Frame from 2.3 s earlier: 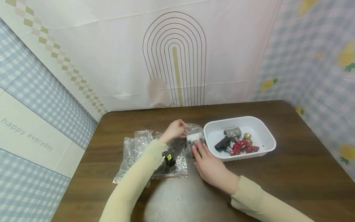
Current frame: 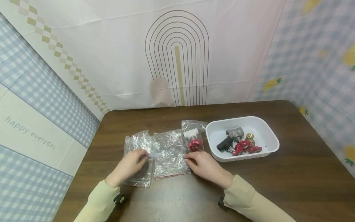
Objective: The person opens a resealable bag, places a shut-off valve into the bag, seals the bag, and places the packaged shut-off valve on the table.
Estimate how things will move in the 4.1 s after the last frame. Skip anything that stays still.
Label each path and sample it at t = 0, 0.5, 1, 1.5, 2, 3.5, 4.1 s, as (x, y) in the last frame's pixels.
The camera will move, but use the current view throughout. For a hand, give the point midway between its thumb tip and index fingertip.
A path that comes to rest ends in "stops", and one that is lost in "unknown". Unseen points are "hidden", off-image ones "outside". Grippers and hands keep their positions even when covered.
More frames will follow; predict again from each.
small clear resealable bag: (143, 144) (183, 140) (187, 130) (185, 131) (182, 133) (183, 149) (181, 149)
left hand: (149, 157) (177, 145) (192, 148) (181, 145) (182, 147) (190, 148) (186, 148)
right hand: (185, 160) (186, 154) (190, 148) (200, 148) (200, 139) (198, 137) (242, 129)

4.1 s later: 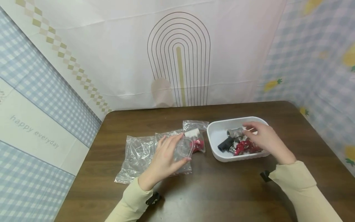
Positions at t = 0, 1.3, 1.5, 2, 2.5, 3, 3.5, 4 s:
brass shut-off valve with red handwheel: (253, 145) (253, 145) (253, 145) (250, 141) (255, 138) (248, 130) (223, 142) (204, 148)
left hand: (188, 147) (184, 147) (184, 147) (184, 148) (184, 148) (186, 147) (191, 148) (196, 149)
right hand: (243, 129) (254, 146) (255, 150) (255, 151) (255, 140) (252, 132) (228, 143) (209, 149)

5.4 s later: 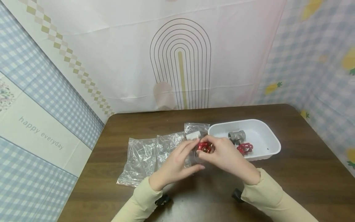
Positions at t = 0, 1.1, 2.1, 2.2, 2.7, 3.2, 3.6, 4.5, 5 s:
small clear resealable bag: (193, 157) (196, 158) (201, 159) (201, 159) (203, 155) (202, 155) (200, 156) (198, 157) (198, 162)
brass shut-off valve with red handwheel: (203, 149) (204, 150) (204, 154) (204, 154) (204, 149) (202, 150) (201, 155) (198, 155) (198, 163)
left hand: (202, 152) (198, 151) (197, 152) (197, 152) (196, 150) (196, 148) (197, 150) (190, 149) (190, 153)
right hand: (200, 148) (200, 150) (203, 149) (203, 149) (206, 141) (204, 143) (202, 152) (203, 145) (206, 155)

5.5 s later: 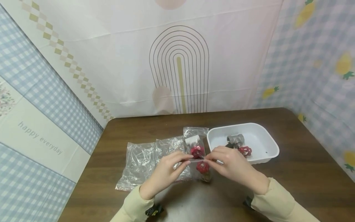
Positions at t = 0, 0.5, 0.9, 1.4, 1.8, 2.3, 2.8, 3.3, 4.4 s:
small clear resealable bag: (201, 170) (202, 171) (197, 172) (197, 179) (198, 179) (198, 177) (196, 180) (196, 181) (195, 192)
brass shut-off valve with red handwheel: (204, 171) (204, 171) (197, 172) (197, 178) (199, 178) (198, 177) (196, 180) (196, 180) (196, 191)
left hand: (193, 161) (194, 164) (196, 164) (197, 168) (197, 168) (197, 167) (195, 169) (195, 169) (193, 184)
right hand: (207, 161) (206, 163) (204, 163) (198, 170) (198, 168) (199, 168) (197, 168) (196, 168) (195, 181)

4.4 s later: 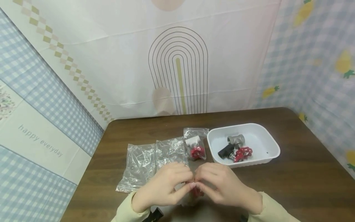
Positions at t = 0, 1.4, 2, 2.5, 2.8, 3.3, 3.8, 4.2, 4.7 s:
small clear resealable bag: (195, 194) (199, 196) (200, 194) (205, 186) (203, 189) (201, 188) (199, 179) (198, 163) (202, 175)
brass shut-off valve with red handwheel: (196, 192) (199, 197) (199, 196) (205, 186) (203, 189) (201, 190) (198, 180) (197, 163) (202, 174)
left hand: (193, 185) (189, 188) (186, 186) (196, 176) (202, 178) (190, 178) (188, 169) (189, 157) (193, 177)
right hand: (195, 183) (214, 186) (216, 185) (210, 177) (209, 179) (211, 178) (209, 169) (209, 159) (214, 179)

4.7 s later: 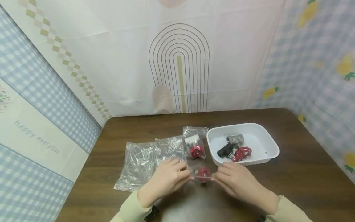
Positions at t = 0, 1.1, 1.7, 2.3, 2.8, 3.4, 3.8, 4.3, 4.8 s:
small clear resealable bag: (202, 175) (203, 189) (204, 176) (202, 168) stops
brass shut-off valve with red handwheel: (202, 173) (202, 181) (202, 169) (202, 163) (202, 163) (203, 159) stops
left hand: (192, 177) (199, 184) (200, 174) (201, 166) (198, 167) (186, 163) (160, 165) (160, 173) (161, 178)
right hand: (214, 179) (209, 191) (208, 177) (208, 168) (206, 168) (204, 167) (190, 167) (185, 171) (185, 174)

